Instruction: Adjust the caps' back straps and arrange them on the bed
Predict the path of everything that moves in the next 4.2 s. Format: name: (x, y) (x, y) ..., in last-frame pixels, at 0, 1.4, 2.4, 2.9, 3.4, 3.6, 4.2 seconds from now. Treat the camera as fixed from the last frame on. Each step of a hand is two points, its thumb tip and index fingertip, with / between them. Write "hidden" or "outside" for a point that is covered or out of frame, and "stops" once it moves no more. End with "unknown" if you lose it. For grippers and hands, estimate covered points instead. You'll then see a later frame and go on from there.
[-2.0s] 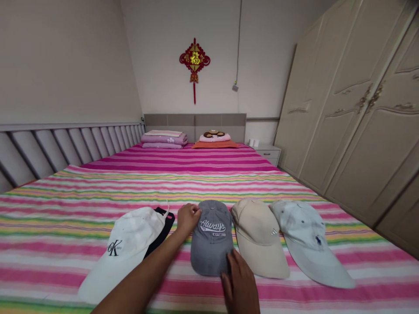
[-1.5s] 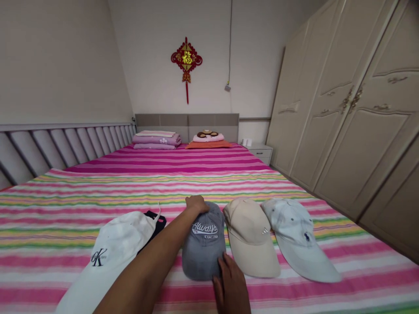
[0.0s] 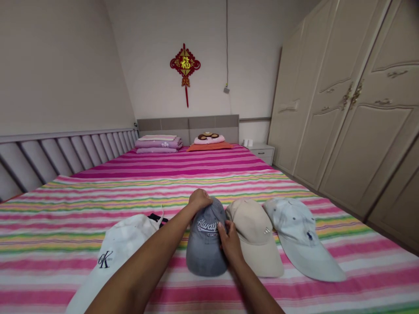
gray cap with white script lettering: (208, 236) (172, 268) stops
white CK cap: (118, 253) (118, 253) (118, 253) (118, 253) (119, 258) (106, 255) (72, 271)
dark navy cap: (157, 219) (157, 219) (157, 219) (157, 219) (153, 246) (143, 244) (113, 259)
right hand: (220, 223)/(224, 222) (216, 279)/(220, 303) (226, 273)/(228, 276) (224, 286)/(224, 288) unknown

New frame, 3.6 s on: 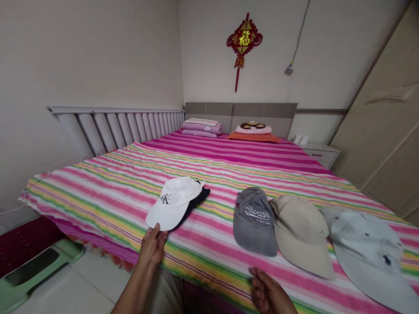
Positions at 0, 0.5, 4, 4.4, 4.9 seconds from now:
white CK cap: (174, 201) (156, 202) hidden hidden (253, 273)
dark navy cap: (196, 202) (176, 205) (168, 206) stops
left hand: (160, 224)/(158, 225) (146, 224)/(141, 230) unknown

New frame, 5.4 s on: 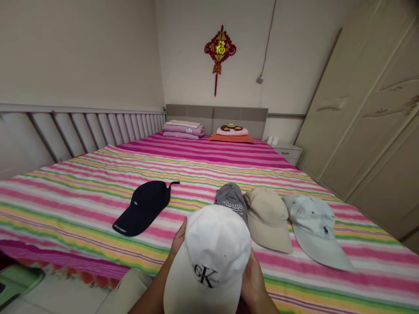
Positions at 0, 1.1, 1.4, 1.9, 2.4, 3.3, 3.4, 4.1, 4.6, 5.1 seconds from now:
white CK cap: (211, 259) (224, 268) (224, 274) (222, 276) (218, 277) (218, 280) (218, 280) (220, 281) stops
left hand: (197, 218)/(203, 224) (195, 230)/(201, 225) (199, 232)/(205, 231) (211, 228)/(214, 223) (213, 227)/(213, 217) (216, 236)/(217, 222) (217, 237)/(217, 223) (222, 242)/(226, 228) stops
right hand: (246, 238)/(230, 240) (258, 251)/(246, 231) (263, 248)/(259, 250) (255, 229)/(247, 238) (242, 225)/(242, 241) (236, 233)/(245, 245) (235, 235)/(243, 247) (234, 235)/(239, 245) (233, 236)/(240, 246) (236, 236)/(239, 242)

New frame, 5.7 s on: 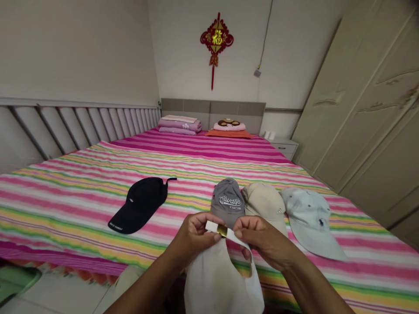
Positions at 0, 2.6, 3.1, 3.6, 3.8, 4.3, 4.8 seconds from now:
white CK cap: (221, 277) (207, 257) (194, 248) (196, 238) (192, 236) (191, 202) (191, 201)
left hand: (223, 236)/(223, 225) (179, 243)/(189, 246) (173, 231)/(179, 229) (173, 248)/(178, 232) (172, 249)/(175, 228) (177, 211)/(178, 199) (180, 209)/(180, 199)
right hand: (234, 233)/(237, 238) (231, 215)/(220, 210) (219, 228)/(213, 226) (218, 218)/(210, 218) (216, 216)/(207, 217) (216, 253)/(217, 264) (214, 255)/(216, 268)

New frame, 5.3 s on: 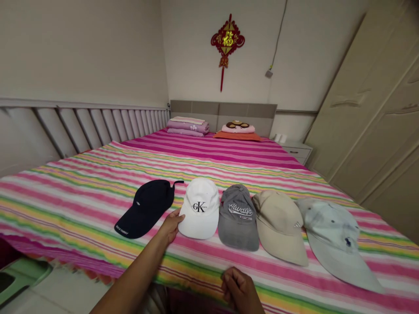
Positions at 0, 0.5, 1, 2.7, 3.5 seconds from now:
dark navy cap: (147, 208) (147, 208) (146, 208) outside outside
left hand: (187, 216)/(187, 208) (176, 221)/(174, 216) (126, 231)/(123, 230) unknown
right hand: (223, 271)/(225, 286) (223, 272)/(225, 287) (223, 275)/(226, 289) (329, 308)/(304, 288) outside

